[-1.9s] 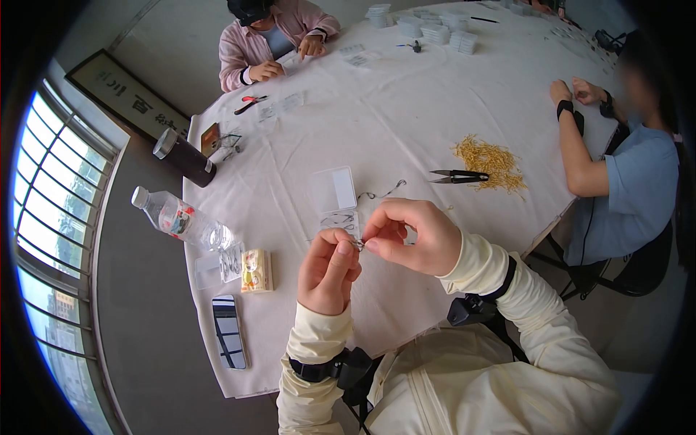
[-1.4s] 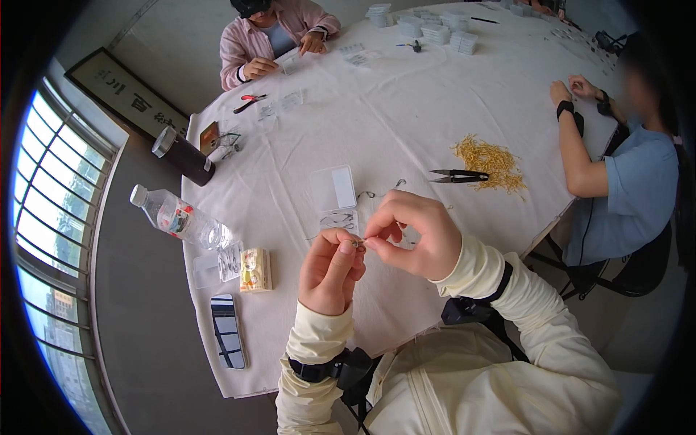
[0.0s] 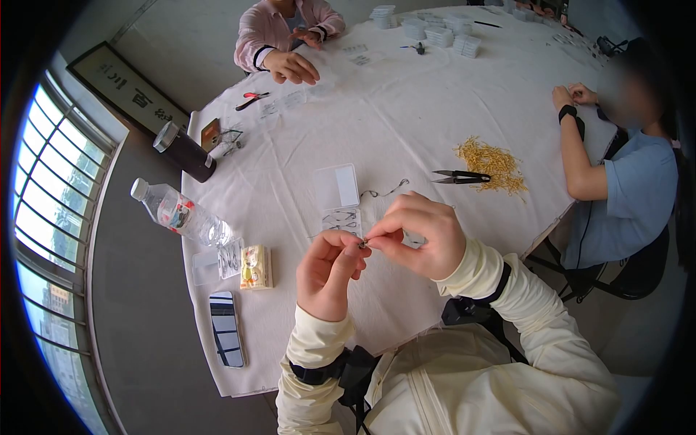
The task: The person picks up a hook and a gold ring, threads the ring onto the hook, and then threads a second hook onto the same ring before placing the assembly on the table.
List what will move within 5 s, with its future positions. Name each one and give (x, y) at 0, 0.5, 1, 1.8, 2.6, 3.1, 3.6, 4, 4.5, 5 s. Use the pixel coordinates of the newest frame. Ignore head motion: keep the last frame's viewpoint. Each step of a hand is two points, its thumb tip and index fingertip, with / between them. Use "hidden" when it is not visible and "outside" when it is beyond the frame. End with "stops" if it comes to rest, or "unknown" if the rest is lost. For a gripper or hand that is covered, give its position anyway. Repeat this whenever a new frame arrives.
right hand: (374, 242)/(378, 237) (376, 249)/(376, 234) (380, 250)/(377, 246) (376, 243)/(376, 238) (374, 240)/(379, 238) (369, 246)/(369, 246) (371, 237)/(363, 240) (371, 238)/(371, 238) (372, 238)/(374, 235) (376, 236)/(377, 230)

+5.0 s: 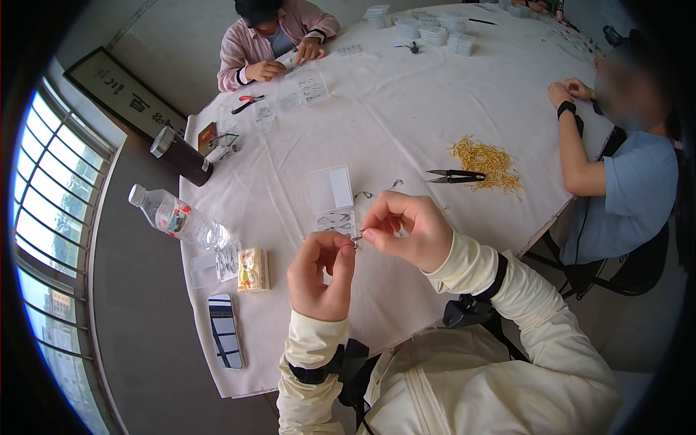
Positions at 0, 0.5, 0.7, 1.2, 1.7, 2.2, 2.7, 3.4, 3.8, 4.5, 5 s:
right hand: (368, 238)/(368, 232) (367, 241)/(371, 235) (366, 242)/(371, 237) (363, 249)/(367, 237) (360, 248)/(367, 239) (368, 246)/(371, 243) (370, 246)/(375, 243) (369, 254)/(370, 250) (364, 247)/(363, 240) (365, 251)/(369, 244) (363, 247)/(370, 243)

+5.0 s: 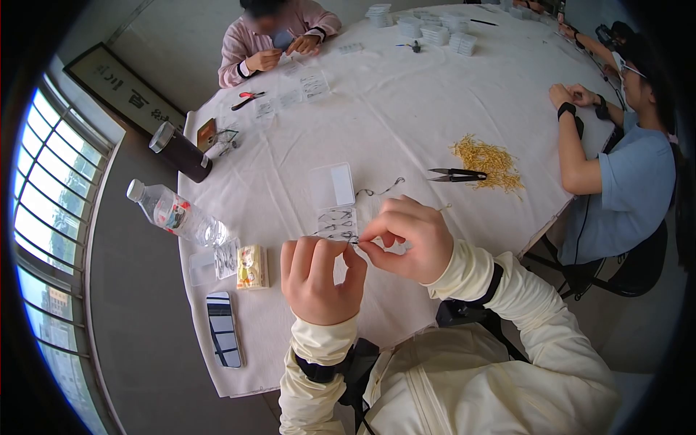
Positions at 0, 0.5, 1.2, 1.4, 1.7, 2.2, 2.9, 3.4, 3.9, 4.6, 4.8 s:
dark metal hook with small gold ring: (353, 239) (345, 234) (353, 244) (355, 235) (356, 222) (364, 226) (361, 227) (360, 244) (358, 241) (363, 239) (364, 242)
left hand: (342, 250)/(341, 253) (333, 238)/(331, 240) (340, 238)/(343, 240) (345, 238)/(347, 241) (361, 244)/(354, 236) (360, 242)/(354, 238) (355, 243)/(351, 236) (348, 244)/(348, 241) (352, 245)/(349, 244) stops
right hand: (366, 244)/(373, 240) (368, 243)/(372, 238) (364, 240)/(354, 239) (362, 247)/(354, 244) (364, 235)/(355, 235) (375, 213)/(361, 225) (369, 226)/(359, 225) (370, 240)/(365, 235) (368, 247)/(368, 238) (377, 238)/(379, 235) (375, 238)/(378, 234)

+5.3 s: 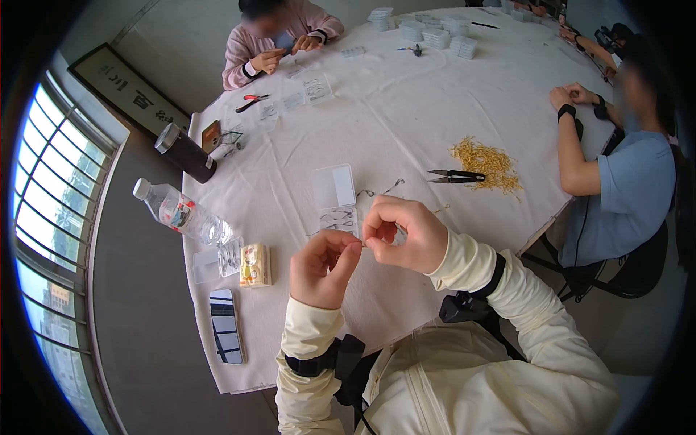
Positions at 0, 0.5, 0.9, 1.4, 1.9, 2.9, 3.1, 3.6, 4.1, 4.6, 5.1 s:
dark metal hook with small gold ring: (364, 245) (349, 248) (347, 252) (350, 253) (348, 235) (354, 234) (356, 231) (354, 232) (352, 242) (358, 236) (361, 232)
left hand: (356, 245)/(354, 244) (331, 239)/(336, 237) (328, 238)/(334, 237) (339, 241)/(342, 241) (329, 235)/(330, 238) (346, 238)/(342, 239) (345, 238)/(342, 240) (343, 237)/(340, 236) (334, 237)/(336, 236) (347, 236)/(344, 237) (352, 236)/(350, 238)
right hand: (368, 245)/(372, 239) (368, 237)/(364, 235) (356, 245)/(349, 263) (356, 246)/(354, 263) (366, 236)/(362, 232) (368, 235)/(373, 229) (369, 232)/(376, 228) (370, 234)/(373, 229) (369, 240)/(371, 236) (371, 240)/(374, 236) (373, 233)/(382, 229)

